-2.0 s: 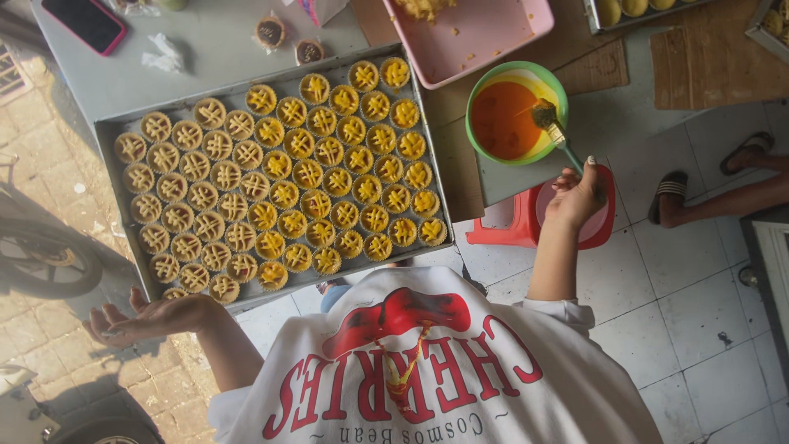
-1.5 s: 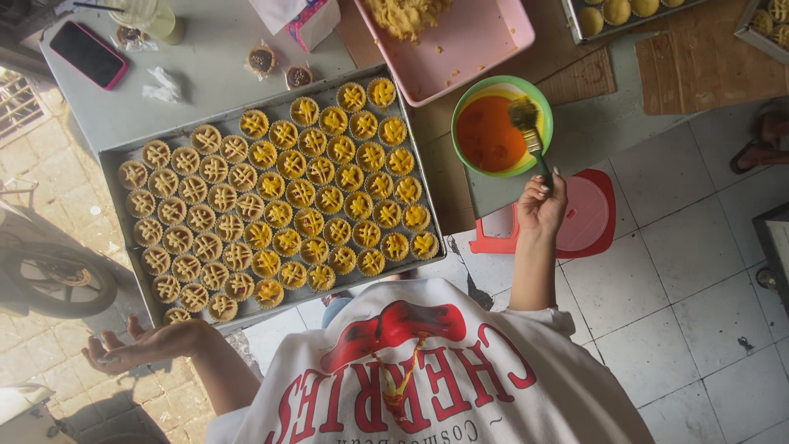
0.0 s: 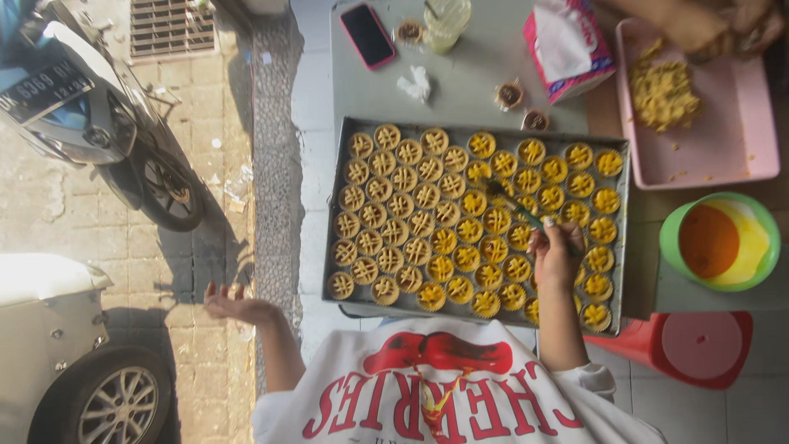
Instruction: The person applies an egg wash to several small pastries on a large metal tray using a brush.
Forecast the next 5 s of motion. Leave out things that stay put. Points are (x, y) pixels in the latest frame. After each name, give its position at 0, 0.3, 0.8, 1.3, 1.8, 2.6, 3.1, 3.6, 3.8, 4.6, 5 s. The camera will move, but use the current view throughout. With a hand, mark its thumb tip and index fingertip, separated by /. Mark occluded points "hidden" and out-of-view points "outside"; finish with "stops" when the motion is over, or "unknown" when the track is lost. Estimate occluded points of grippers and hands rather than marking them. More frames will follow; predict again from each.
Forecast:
green-handled pastry brush: (520, 210) (508, 232) (472, 238) (469, 249) (472, 236) (477, 246) (488, 228) (472, 206) (470, 211) (476, 210) (475, 223)
left hand: (210, 298)/(207, 291) (217, 275)/(212, 270) (218, 264)/(216, 255) (213, 265)/(212, 256) (231, 255)/(235, 251) (238, 254)/(238, 251) (232, 258)/(236, 255) (229, 261)/(233, 256) (229, 259)/(233, 255) (231, 250)/(236, 246) (232, 249)/(236, 245)
right hand: (548, 220)/(552, 230) (525, 238)/(529, 247) (484, 249)/(488, 256) (480, 264)/(485, 268) (483, 250)/(485, 254) (487, 256)/(489, 259) (497, 236)/(499, 241) (482, 216)/(485, 223) (482, 222)/(486, 229) (488, 219)/(491, 226) (487, 233)/(489, 238)

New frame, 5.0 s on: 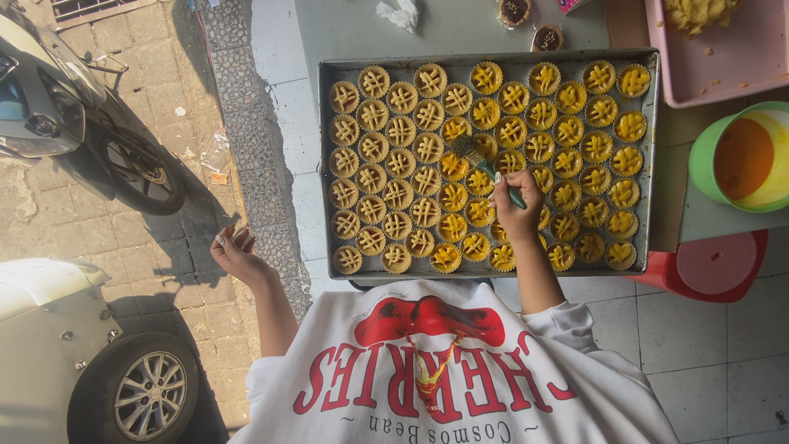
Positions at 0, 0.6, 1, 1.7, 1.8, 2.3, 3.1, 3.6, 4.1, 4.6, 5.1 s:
green-handled pastry brush: (488, 171) (510, 135) (481, 117) (488, 135) (488, 136) (489, 145) (479, 130) (465, 114) (450, 108) (455, 113) (458, 120)
left hand: (223, 238)/(226, 233) (222, 243)/(224, 237) (219, 243)/(223, 238) (217, 244)/(222, 239) (217, 244)/(221, 240) (216, 244)/(220, 239) (213, 245)/(216, 241) (217, 241)/(219, 237) (210, 247)/(212, 243) stops
right hand: (502, 181)/(505, 187) (527, 147)/(531, 154) (489, 130)/(490, 138) (500, 148)/(500, 159) (500, 148)/(500, 159) (501, 153)/(502, 164) (494, 141)/(495, 153) (481, 123)/(481, 136) (462, 119)/(464, 131) (469, 126)/(468, 139) (471, 127)/(472, 140)

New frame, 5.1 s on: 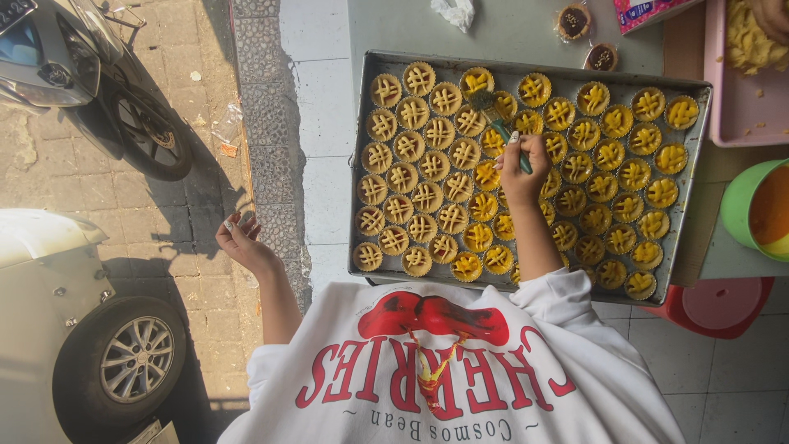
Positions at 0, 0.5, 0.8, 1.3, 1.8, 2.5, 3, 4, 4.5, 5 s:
green-handled pastry brush: (502, 130) (513, 116) (516, 109) (509, 116) (498, 117) (520, 126) (487, 150) (486, 169) (498, 167) (502, 151)
left hand: (230, 223)/(232, 220) (229, 224)/(231, 220) (227, 226)/(229, 222) (228, 227)/(230, 224) (240, 214)/(240, 212) (248, 206)/(248, 205) (240, 229)/(242, 227) (227, 247)/(229, 244) (232, 249)/(233, 247) (231, 253)/(231, 250)
right hand: (515, 139)/(513, 152) (527, 119)/(529, 133) (526, 110)/(529, 127) (529, 117)/(528, 128) (518, 120)/(510, 138) (538, 137)/(534, 149) (500, 163)/(497, 180) (496, 184)/(494, 199) (510, 181)/(509, 195) (509, 161)/(514, 173)

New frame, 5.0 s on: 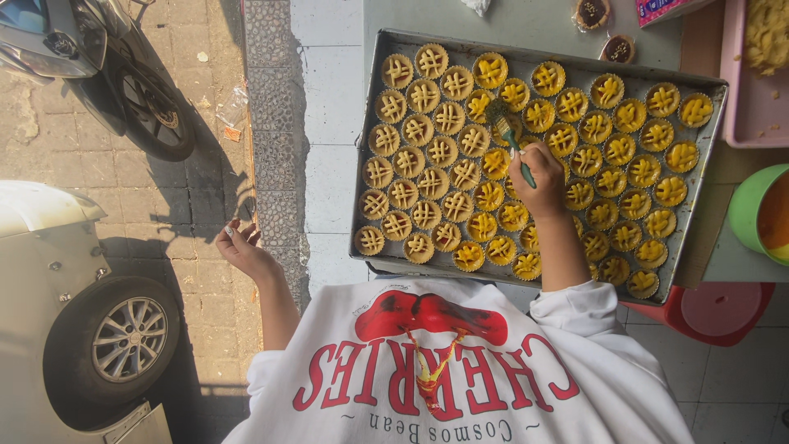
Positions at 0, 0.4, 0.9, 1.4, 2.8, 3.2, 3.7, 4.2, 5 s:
green-handled pastry brush: (512, 142) (520, 134) (514, 127) (509, 154) (489, 183) (495, 187) (494, 198) (523, 184) (508, 168)
left hand: (231, 230)/(231, 228) (231, 232)/(232, 231) (230, 234)/(231, 231) (230, 233)/(231, 230) (238, 216)/(237, 214) (233, 220)/(233, 218) (230, 224)/(230, 221) (235, 234)/(234, 232) (259, 273)/(259, 270)
right hand: (518, 152)/(522, 166) (525, 148)/(530, 162) (517, 137)/(525, 150) (525, 157)/(524, 172) (499, 197)/(497, 213) (507, 201)/(504, 217) (504, 213)/(505, 230) (544, 196)/(543, 206) (506, 184)/(517, 194)

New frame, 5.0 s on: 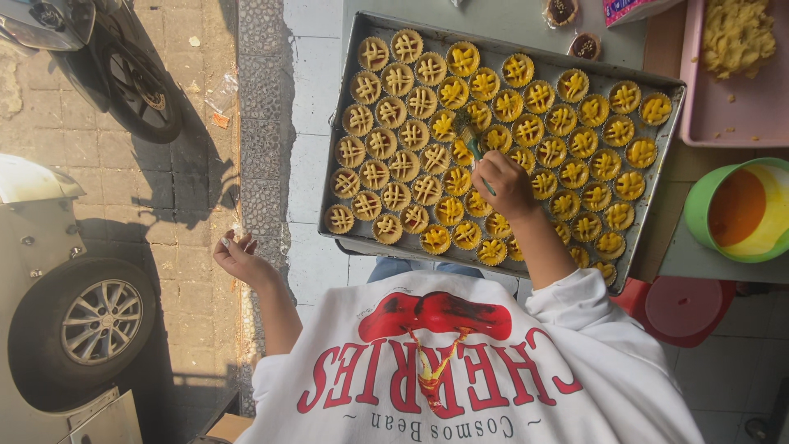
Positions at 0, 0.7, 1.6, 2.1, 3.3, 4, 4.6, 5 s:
green-handled pastry brush: (475, 149) (471, 136) (461, 168) (538, 175) (759, 260) (721, 251) (785, 259) outside
left hand: (226, 241)/(227, 239) (211, 227)/(212, 226) (203, 189)/(203, 188) (206, 182)/(207, 181) (386, 193)/(385, 188) (411, 192)/(407, 185) (360, 219)/(352, 209) (323, 250)/(319, 241)
right hand: (473, 165)/(483, 175) (473, 152)/(481, 165) (478, 175)/(477, 185) (568, 197)/(567, 208) (768, 277)/(758, 290) (757, 294)/(718, 271) outside outside

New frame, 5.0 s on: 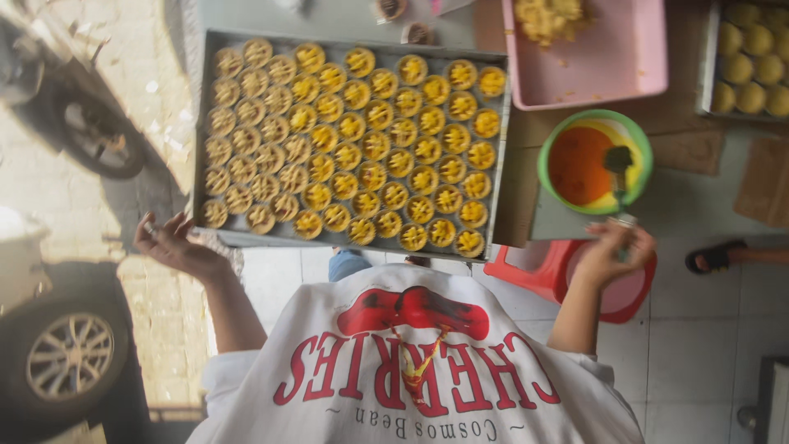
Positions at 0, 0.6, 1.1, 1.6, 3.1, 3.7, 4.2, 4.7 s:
green-handled pastry brush: (620, 194) (346, 163) (310, 171) (313, 185) (310, 180) (312, 177) (314, 188) (298, 210)
left hand: (157, 231)/(149, 222) (86, 267)/(84, 263) (42, 223)/(43, 219) (41, 202)/(39, 197) stops
right hand: (623, 228)/(625, 230) (358, 173)/(366, 178) (317, 184)/(318, 186) (317, 201)/(318, 203) (315, 192)/(312, 195) (317, 188)/(315, 192) (323, 195)/(327, 202) (303, 223)/(304, 230)

